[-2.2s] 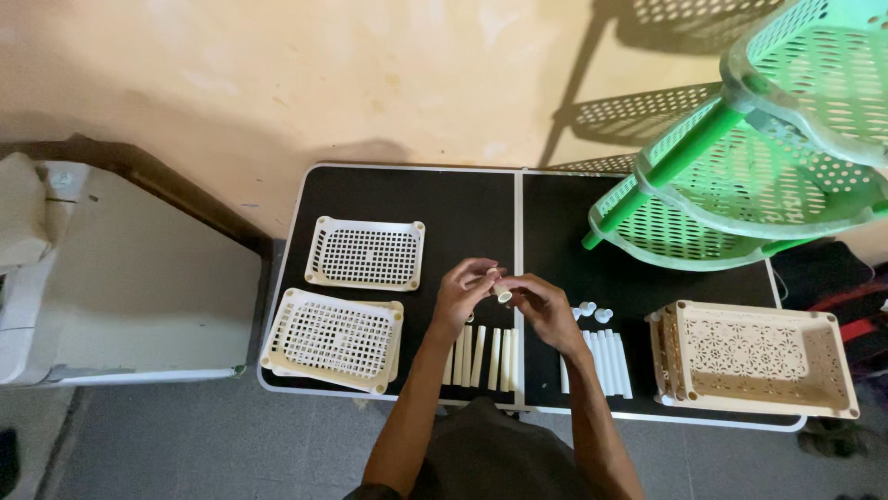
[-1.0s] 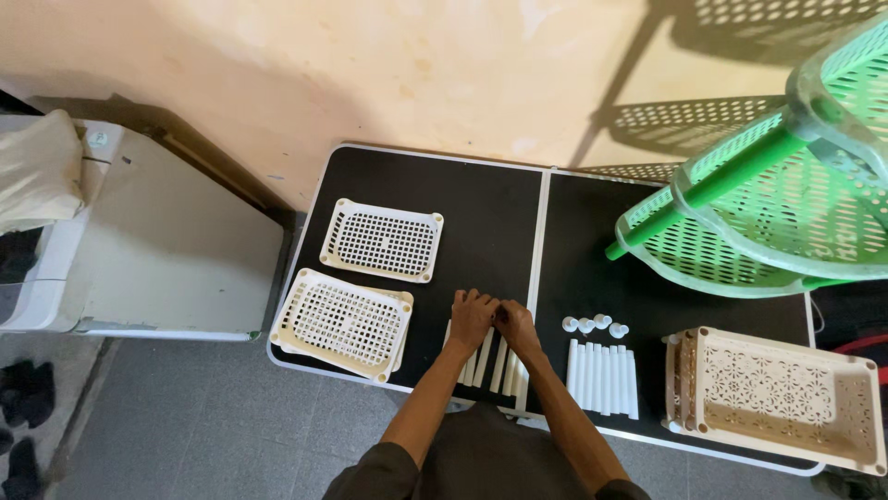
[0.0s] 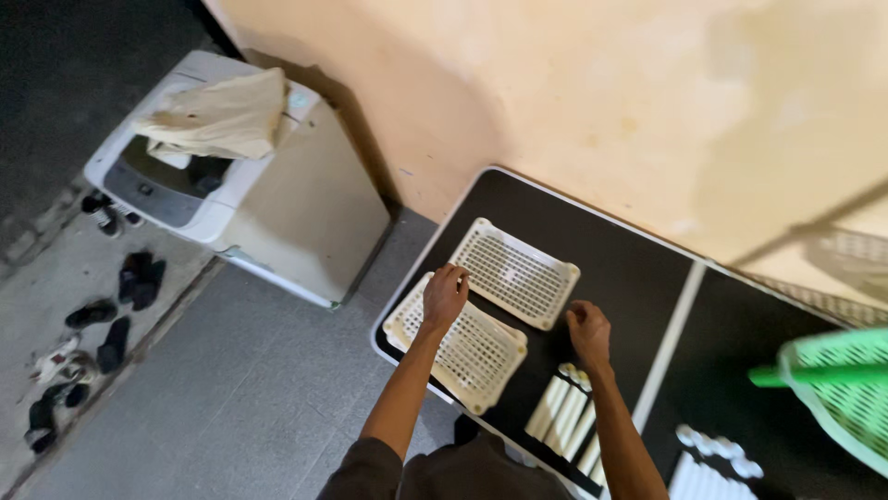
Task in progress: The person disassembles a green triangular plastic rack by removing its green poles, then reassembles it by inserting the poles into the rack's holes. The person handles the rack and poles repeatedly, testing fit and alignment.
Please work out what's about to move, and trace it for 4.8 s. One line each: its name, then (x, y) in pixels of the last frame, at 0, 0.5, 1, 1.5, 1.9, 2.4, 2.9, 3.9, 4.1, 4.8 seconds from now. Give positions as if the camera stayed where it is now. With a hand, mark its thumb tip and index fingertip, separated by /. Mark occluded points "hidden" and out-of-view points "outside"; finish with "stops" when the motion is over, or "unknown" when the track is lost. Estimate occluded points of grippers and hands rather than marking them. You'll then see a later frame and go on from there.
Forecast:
white rectangular lattice tray: (513, 274) (510, 272) (538, 257) (675, 282) (711, 363) (685, 374) (575, 334) (438, 319) (448, 323) (448, 328)
left hand: (465, 279)/(465, 278) (465, 258)/(453, 245) (475, 246)/(478, 239) (561, 260)/(567, 240) (563, 284)/(579, 287) (569, 318)/(573, 298) (480, 316)/(480, 294) (377, 297)/(377, 282) (389, 299)/(390, 285) (392, 303)/(391, 290)
right hand: (569, 310)/(575, 302) (555, 299)/(566, 307) (593, 291)/(597, 295) (741, 345)/(753, 344) (814, 431)/(809, 396) (787, 414)/(801, 395) (693, 361)/(681, 350) (498, 354)/(498, 357) (501, 359)/(501, 363) (500, 367)/(504, 374)

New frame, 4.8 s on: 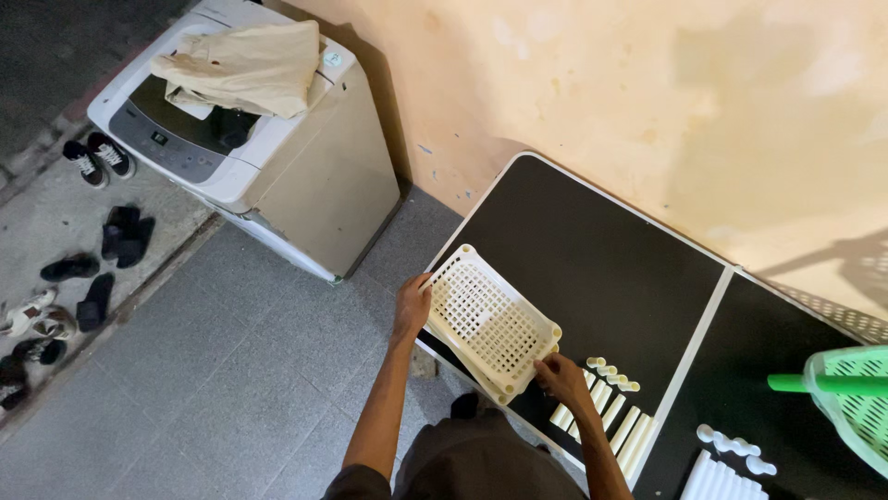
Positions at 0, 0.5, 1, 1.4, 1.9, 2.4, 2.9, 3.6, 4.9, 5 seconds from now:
white rectangular lattice tray: (487, 318) (486, 315) (512, 324) stops
green triangular rack with poles: (852, 403) (852, 403) (852, 403) (852, 403) (852, 403) (852, 403) outside outside (855, 306) (857, 306)
left hand: (429, 286)/(429, 272) (431, 291)/(424, 274) (571, 280)/(571, 271) (774, 399)/(780, 389) outside outside outside outside outside outside
right hand: (538, 362)/(539, 370) (548, 362)/(548, 365) (654, 353)/(662, 344) (827, 469)/(841, 461) outside outside outside outside outside outside

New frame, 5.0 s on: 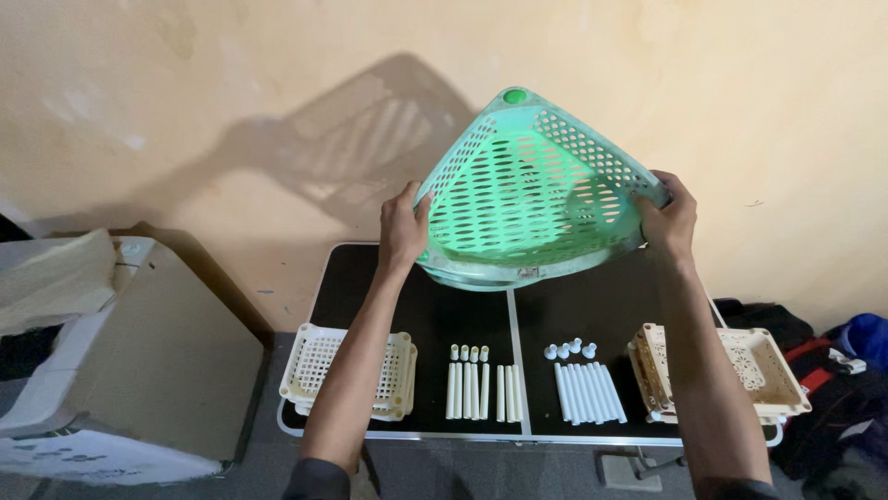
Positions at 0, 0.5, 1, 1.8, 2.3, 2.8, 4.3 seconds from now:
green triangular rack with poles: (513, 232) (519, 240) (478, 205) (466, 218) (453, 222) (458, 199) (475, 202)
green triangular tray with corner caps: (531, 190) (540, 201) (604, 187) (602, 191) (585, 204) (603, 189) (606, 214)
left hand: (430, 190)/(428, 189) (448, 194)/(442, 193) (534, 204)/(528, 146) (547, 200)/(532, 172) (554, 213)/(533, 186) (576, 207)/(559, 176) (561, 248)/(542, 227)
right hand: (638, 198)/(647, 177) (635, 211)/(646, 193) (655, 234)/(658, 218) (586, 209)/(620, 127) (569, 212)/(573, 175) (593, 206)/(603, 169) (642, 132)/(650, 130)

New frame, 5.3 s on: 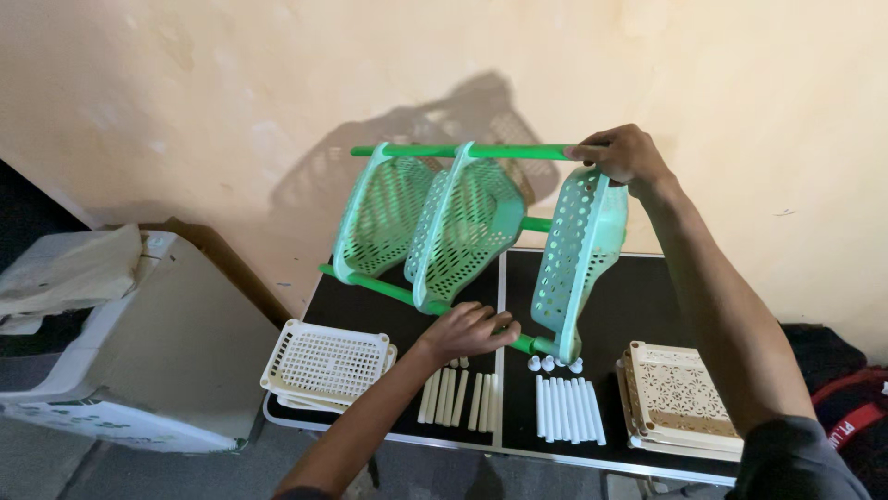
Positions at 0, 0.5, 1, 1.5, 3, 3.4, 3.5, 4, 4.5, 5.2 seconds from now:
green triangular rack with poles: (458, 229) (476, 236) (444, 246) (451, 236) (426, 230) (424, 243) (423, 246) (425, 242) (424, 247) (407, 237)
green triangular tray with corner caps: (580, 253) (593, 266) (585, 242) (586, 227) (536, 239) (528, 245) (526, 243) (535, 206) (535, 213) (567, 173)
left hand: (503, 328)/(511, 323) (527, 323)/(522, 302) (531, 226)/(516, 194) (522, 225)/(502, 209) (493, 325)/(509, 316) (505, 335)/(511, 316) (504, 316)/(503, 310) (505, 256)/(497, 213) (505, 255)/(495, 209) (425, 204)/(401, 189)
right hand: (572, 155)/(579, 154) (569, 168)/(582, 161) (541, 228)/(556, 190) (538, 236)/(536, 203) (529, 145)/(524, 149) (517, 188)/(513, 172) (510, 209)/(506, 184) (501, 251)/(503, 215) (515, 257)/(498, 219) (551, 255)/(535, 205)

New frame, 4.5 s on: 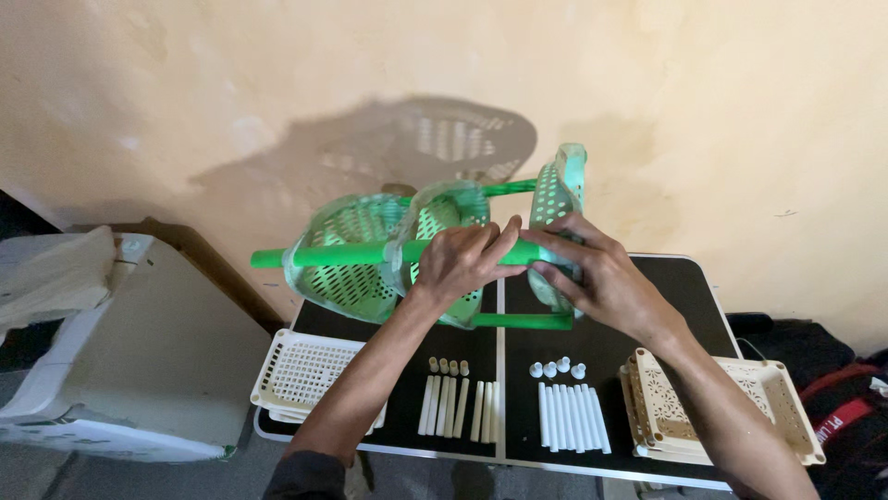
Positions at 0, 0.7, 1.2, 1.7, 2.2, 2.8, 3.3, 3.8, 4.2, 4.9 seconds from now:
green triangular rack with poles: (430, 256) (411, 243) (391, 235) (379, 257) (382, 263) (379, 261) (366, 255) stops
green triangular tray with corner caps: (558, 226) (599, 187) (633, 190) (595, 218) (590, 233) (579, 255) (568, 249) (556, 271) (506, 348) (542, 323)
left hand: (521, 267)/(513, 221) (435, 212)/(410, 197) (267, 196)/(276, 199) (258, 202)/(270, 207) (264, 198)/(276, 199) (263, 195)/(273, 197) (314, 277)/(313, 270) (526, 327)/(486, 288) (426, 323)/(425, 310) (411, 329)/(443, 315)
right hand: (539, 275)/(520, 235) (578, 274)/(563, 221) (595, 273)/(583, 227) (570, 299)/(556, 249) (563, 316)/(550, 269) (553, 328)/(541, 283) (533, 325)/(526, 284) (464, 336)/(480, 274) (618, 324)/(643, 313) (681, 354)/(661, 322)

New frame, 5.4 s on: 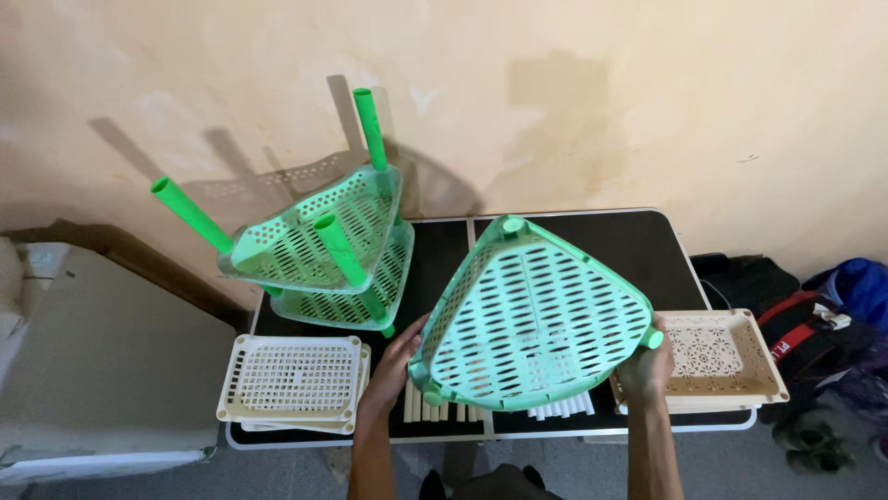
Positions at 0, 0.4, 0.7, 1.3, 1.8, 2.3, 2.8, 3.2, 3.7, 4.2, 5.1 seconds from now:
green triangular tray with corner caps: (530, 319) (525, 353) (520, 375) (521, 337) (546, 258) (539, 239) (529, 246) (539, 248) stops
left hand: (418, 334)/(431, 316) (391, 332)/(412, 331) (412, 342)/(412, 343) (438, 327)/(413, 309) (470, 262)/(446, 248) (473, 246)/(458, 238) (469, 261)/(452, 252) (464, 261)/(455, 258) (532, 177)/(532, 163) (254, 226)/(251, 223) (250, 223)/(234, 219)
right hand: (665, 320)/(636, 302) (630, 336)/(614, 328) (656, 358)/(615, 335) (623, 347)/(601, 331) (620, 268)/(608, 269) (583, 246)/(587, 244) (573, 249)/(574, 249) (592, 238)/(607, 238) (569, 178)/(567, 171) (414, 186)/(411, 172) (339, 283)/(354, 251)

